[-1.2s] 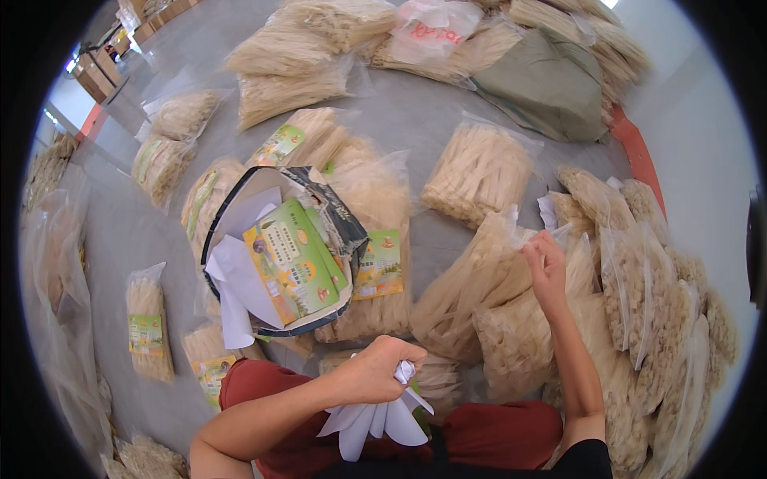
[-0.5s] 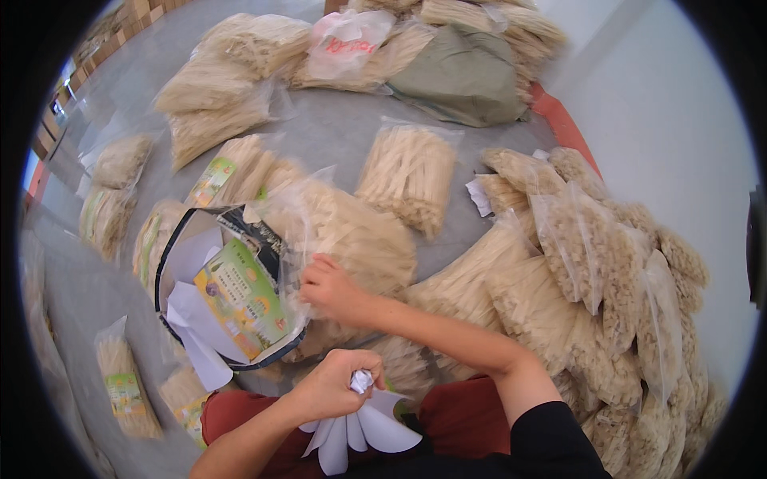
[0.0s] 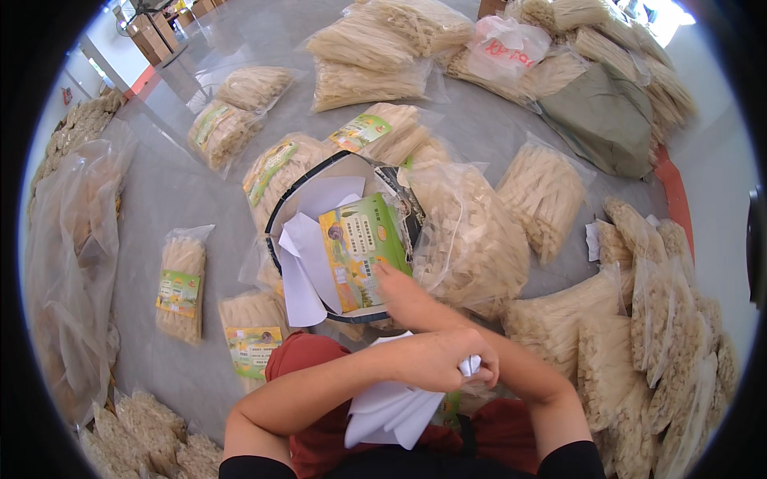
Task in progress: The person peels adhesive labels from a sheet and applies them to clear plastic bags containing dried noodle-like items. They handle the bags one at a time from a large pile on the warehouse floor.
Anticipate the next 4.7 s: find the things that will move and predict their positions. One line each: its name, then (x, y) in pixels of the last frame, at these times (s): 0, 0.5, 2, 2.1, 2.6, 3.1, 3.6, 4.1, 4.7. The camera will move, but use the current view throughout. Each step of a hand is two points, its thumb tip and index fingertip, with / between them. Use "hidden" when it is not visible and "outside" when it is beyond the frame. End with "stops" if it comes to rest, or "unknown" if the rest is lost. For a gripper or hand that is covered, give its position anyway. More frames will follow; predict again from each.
green and yellow adhesive label: (363, 251) (355, 252) (481, 305) (480, 302) (475, 289) (471, 277) (454, 270) (458, 257) (461, 254)
bunch of white backing papers: (398, 407) (380, 390) (463, 383) (464, 384) (473, 375) (459, 371) (466, 379) (467, 375) (462, 374)
left hand: (488, 380)/(493, 381) (447, 357)/(456, 356) (484, 311)/(476, 310) (481, 315)/(469, 320) (489, 311)/(483, 314) (486, 308)/(484, 309) (498, 314)/(495, 313) (499, 308)/(496, 307) (494, 308)/(492, 306)
right hand: (378, 289)/(380, 264) (377, 290)/(387, 271) (501, 312)/(511, 302) (495, 329)/(507, 319) (509, 328)/(514, 310) (493, 325)/(503, 317) (505, 318)/(513, 313) (508, 316)/(512, 308) (507, 314)/(505, 305)

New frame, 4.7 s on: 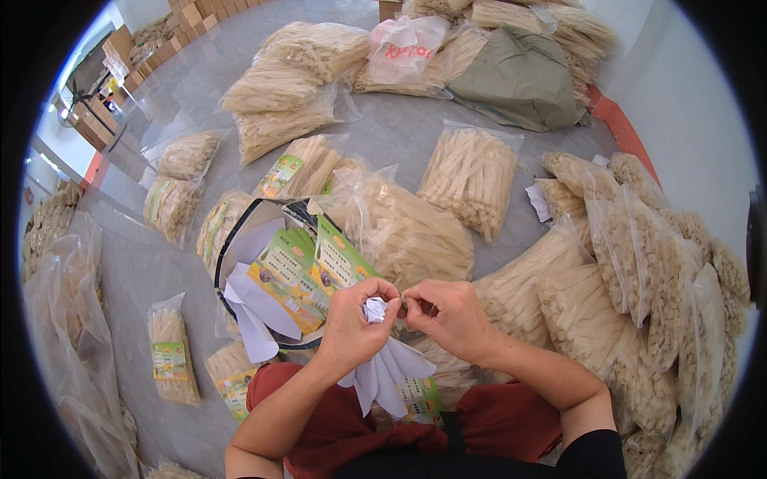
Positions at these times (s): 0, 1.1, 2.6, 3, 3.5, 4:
green and yellow adhesive label: (340, 262) (439, 266) (439, 238) (440, 241) stops
bunch of white backing papers: (383, 371) (397, 380) (354, 369) (349, 371) (390, 381) (267, 295)
left hand: (397, 302)/(396, 301) (409, 308)/(406, 286) (407, 391)/(423, 383) (404, 371)/(416, 356) (413, 344)/(419, 345) (222, 261)/(208, 270)
right hand: (412, 305)/(409, 297) (469, 232)/(463, 221) (422, 210)/(424, 204) (443, 270)/(461, 260) (420, 276)/(429, 251) (302, 292)/(291, 270)

